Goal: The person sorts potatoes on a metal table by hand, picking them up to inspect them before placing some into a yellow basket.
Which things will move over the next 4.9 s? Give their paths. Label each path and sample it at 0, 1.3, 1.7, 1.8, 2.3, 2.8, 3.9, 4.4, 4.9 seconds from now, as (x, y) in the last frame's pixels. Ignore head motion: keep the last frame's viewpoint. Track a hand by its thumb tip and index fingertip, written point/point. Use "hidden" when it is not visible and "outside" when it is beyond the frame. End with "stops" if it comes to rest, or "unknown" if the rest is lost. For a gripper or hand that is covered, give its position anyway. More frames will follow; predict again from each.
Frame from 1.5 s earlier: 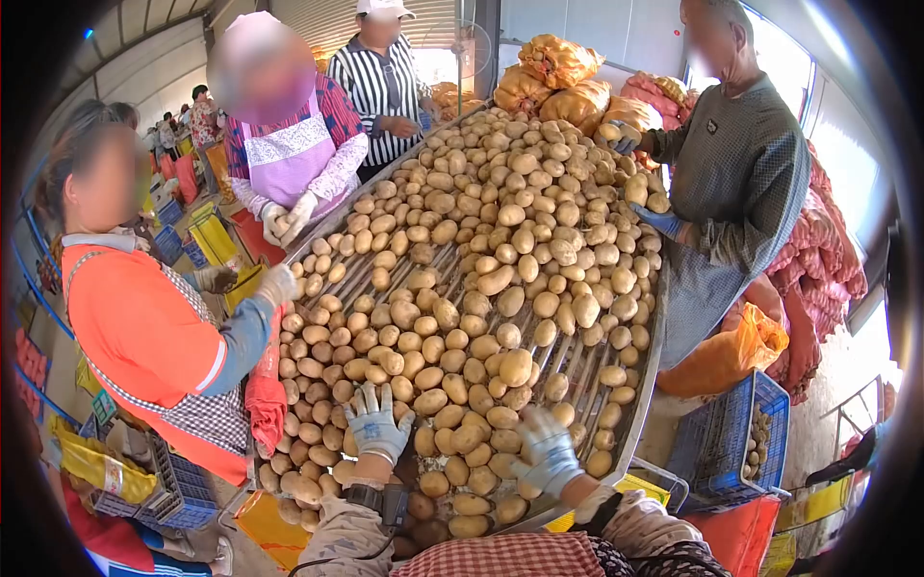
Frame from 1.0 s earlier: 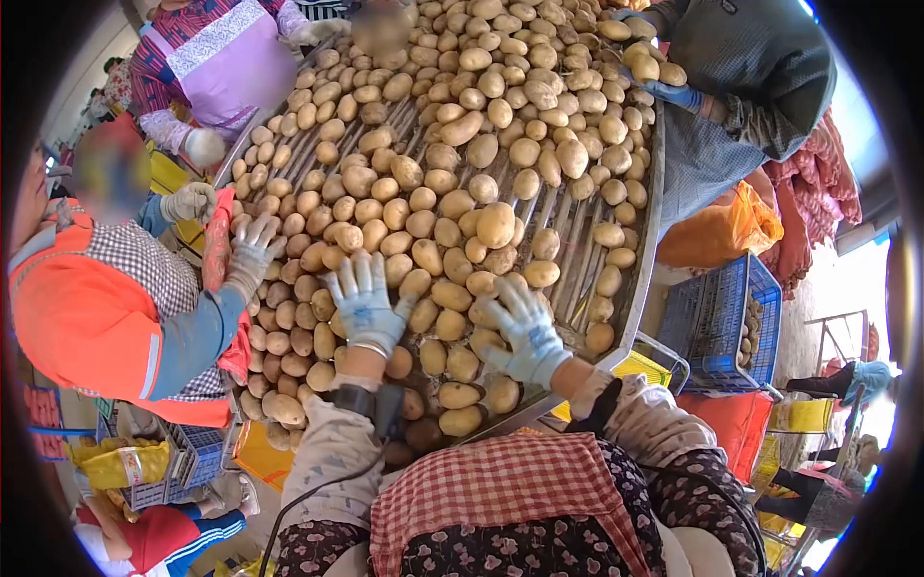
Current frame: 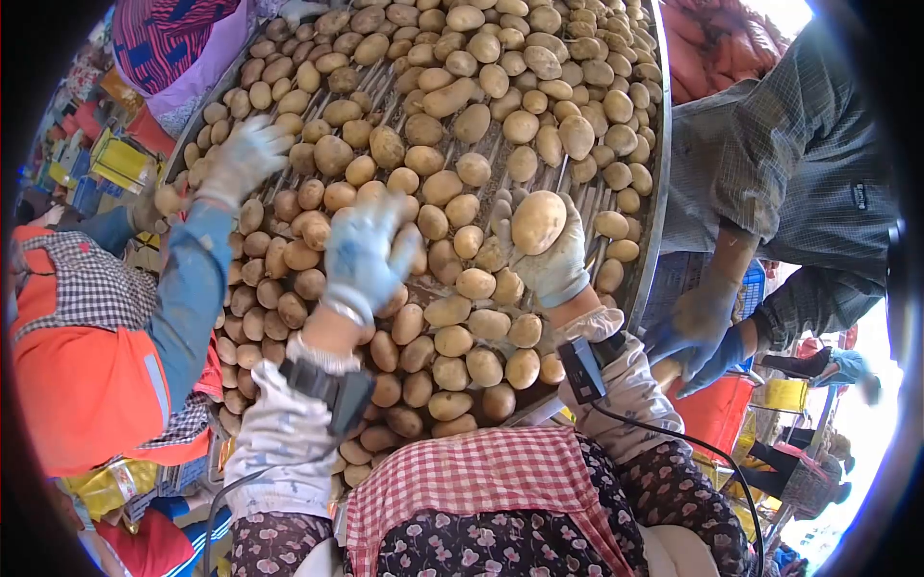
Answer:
large round potato: (539, 222) (568, 144) (543, 241) (561, 246) (587, 255) (690, 354) hidden hidden hidden
oval potato: hidden hidden (497, 213) (513, 227) (543, 237) (661, 333) hidden hidden hidden
left hand: (414, 234)/(401, 200) (411, 210)/(373, 185) (490, 210)/(476, 180) (482, 228)/(456, 178) (393, 244)/(370, 203) (431, 271)/(409, 215) (387, 316)/(354, 268) (427, 363)/(401, 304) (419, 314)/(397, 263)
right hand: (567, 195)/(520, 189) (575, 128)/(575, 123) (583, 220)/(525, 192) (596, 227)/(533, 193) (625, 237)/(578, 200) (705, 343)/(669, 311) (495, 357)/(505, 304) (492, 344)/(498, 286) (480, 289)/(489, 238)

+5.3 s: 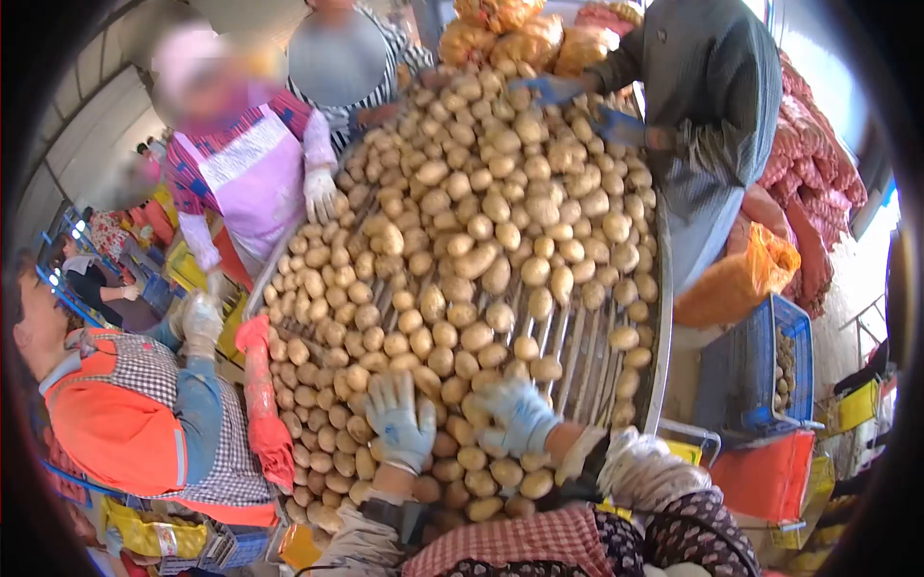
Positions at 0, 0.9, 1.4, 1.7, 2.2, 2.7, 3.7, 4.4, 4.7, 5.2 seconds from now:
round pale potato: (500, 316) (500, 316) (500, 316) (523, 316) (537, 387) (607, 426) hidden hidden hidden hidden
oval brown potato: hidden hidden (487, 279) (500, 283) (533, 347) (614, 389) hidden hidden hidden hidden
rough oval potato: hidden (432, 303) (432, 303) (452, 322) (490, 356) (573, 400) hidden hidden hidden hidden
long potato: (475, 260) (475, 260) (475, 260) (475, 260) (475, 260) (475, 260) (492, 279) (599, 396) (668, 468) hidden
left hand: (434, 408)/(409, 375) (419, 408)/(392, 381) (417, 400)/(391, 373) (445, 308)/(432, 281) (464, 347)/(475, 331) (478, 446)/(469, 413) (493, 290)/(487, 263) (450, 330)/(445, 309) (452, 380)/(466, 351) (575, 396)/(561, 357)
right hand: (479, 425)/(478, 391) (526, 280)/(526, 265) (476, 291)/(491, 256) (496, 292)/(493, 278) (569, 330)/(510, 331) (599, 415)/(600, 380) (675, 414)/(679, 392) (605, 382)/(583, 381) (671, 441)/(646, 449) (630, 408)/(607, 390)

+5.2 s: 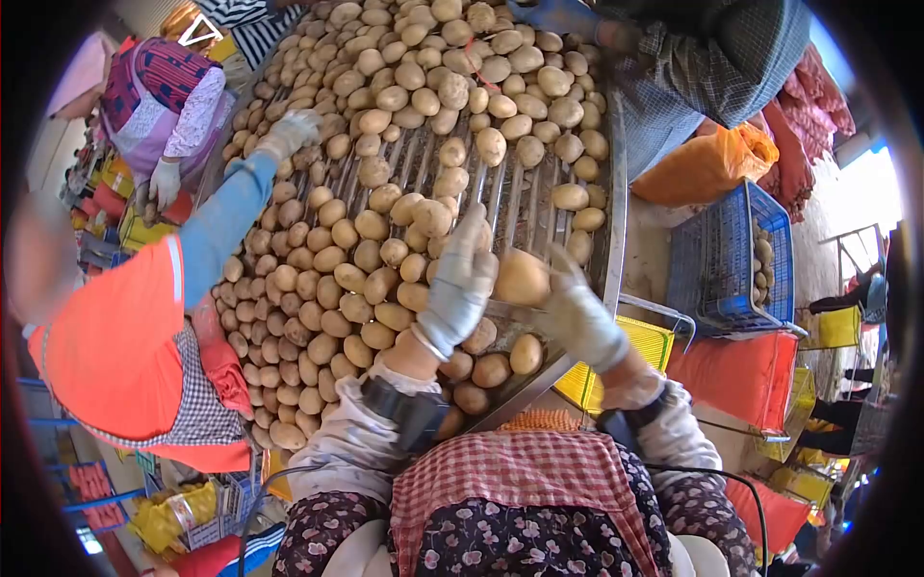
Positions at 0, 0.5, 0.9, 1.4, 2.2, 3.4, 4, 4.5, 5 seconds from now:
large round yellow potato: (520, 277) (550, 267) (516, 268) (452, 270) (475, 286) hidden (467, 287) (494, 318) (476, 307)
large brown potato: (432, 218) (432, 218) (456, 258) (420, 306) (437, 309) hidden (393, 343) (470, 275) (486, 260)
left hand: (495, 254)/(479, 211) (442, 228)/(426, 186) (409, 242)/(443, 230) (385, 278)/(437, 250) (402, 293)/(464, 274) unknown
right hand: (571, 268)/(545, 250) (556, 250)/(526, 263) (538, 242)/(507, 261) (529, 243)/(507, 243) (468, 317)/(474, 251) (644, 212)/(668, 180) (487, 263)/(445, 280) (505, 266)/(454, 282) (505, 257)/(476, 250)

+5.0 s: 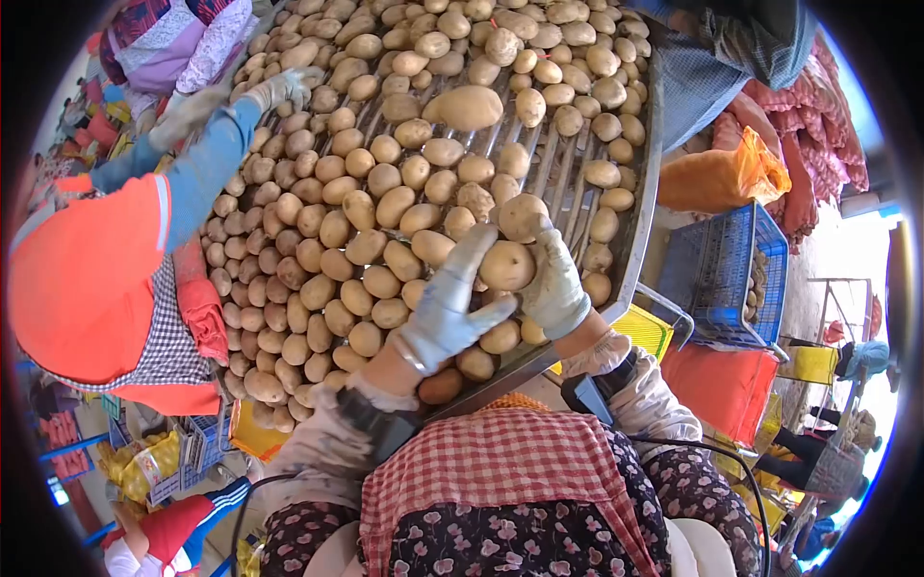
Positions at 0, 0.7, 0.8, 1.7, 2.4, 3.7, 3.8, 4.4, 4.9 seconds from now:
large round yellow potato: (507, 265) (464, 275) (455, 274) (457, 318) (378, 366) (622, 308) (636, 302) (619, 305) hidden
large brown potato: (523, 218) (655, 317) (638, 331) hidden hidden hidden hidden hidden hidden
left hand: (498, 297)/(479, 231) (490, 291)/(462, 230) (485, 290)/(450, 224) (390, 368)/(342, 334) (326, 370)/(289, 342) (439, 293)/(419, 246) (437, 294)/(418, 247) (435, 291)/(413, 247) (353, 408)/(328, 385)
right hand: (549, 217)/(512, 206) (669, 301)/(644, 295) (663, 314)/(660, 301) (461, 279)/(429, 297) (387, 393)/(374, 324) (636, 346)/(628, 275) (646, 336)/(642, 268) (642, 324)/(616, 280) (461, 355)/(435, 314)

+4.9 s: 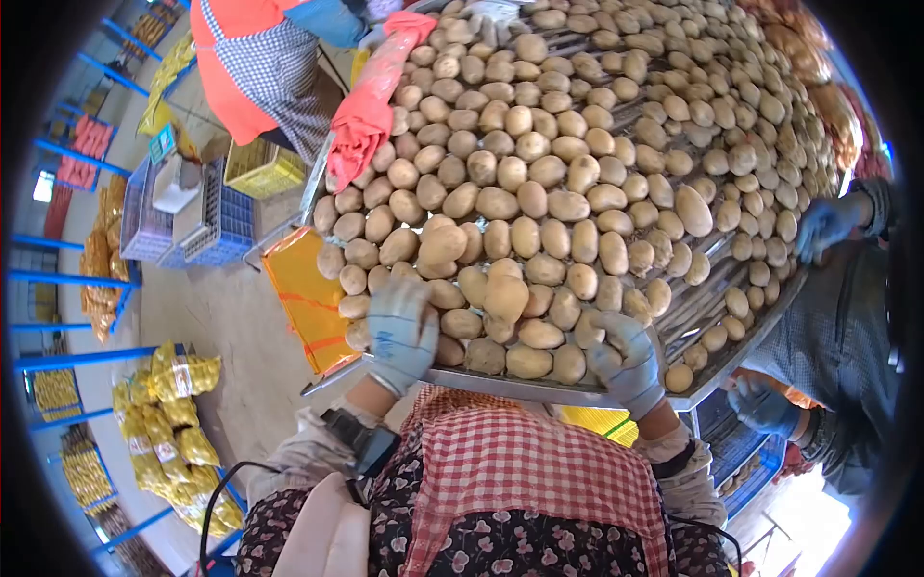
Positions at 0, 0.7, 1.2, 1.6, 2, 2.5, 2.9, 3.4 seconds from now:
oblong tan potato: hidden hidden hidden hidden (540, 298) (546, 307) (498, 264) (551, 283)
oval tan potato: hidden hidden hidden (423, 225) (423, 225) (423, 225) (417, 230) (464, 249)
left hand: (441, 322)/(441, 286) (423, 306)/(399, 246) (393, 290)/(377, 239) (395, 299)/(398, 257) (422, 303)/(410, 281) (422, 273)/(419, 243) (421, 273)/(424, 246) (453, 252)/(461, 232)
right hand: (581, 353)/(587, 306) (469, 344)/(462, 290) (484, 315)/(488, 266) (519, 326)/(525, 285) (534, 317)/(542, 283) (549, 297)/(560, 271) (506, 268)/(488, 246) (587, 263)/(536, 263)

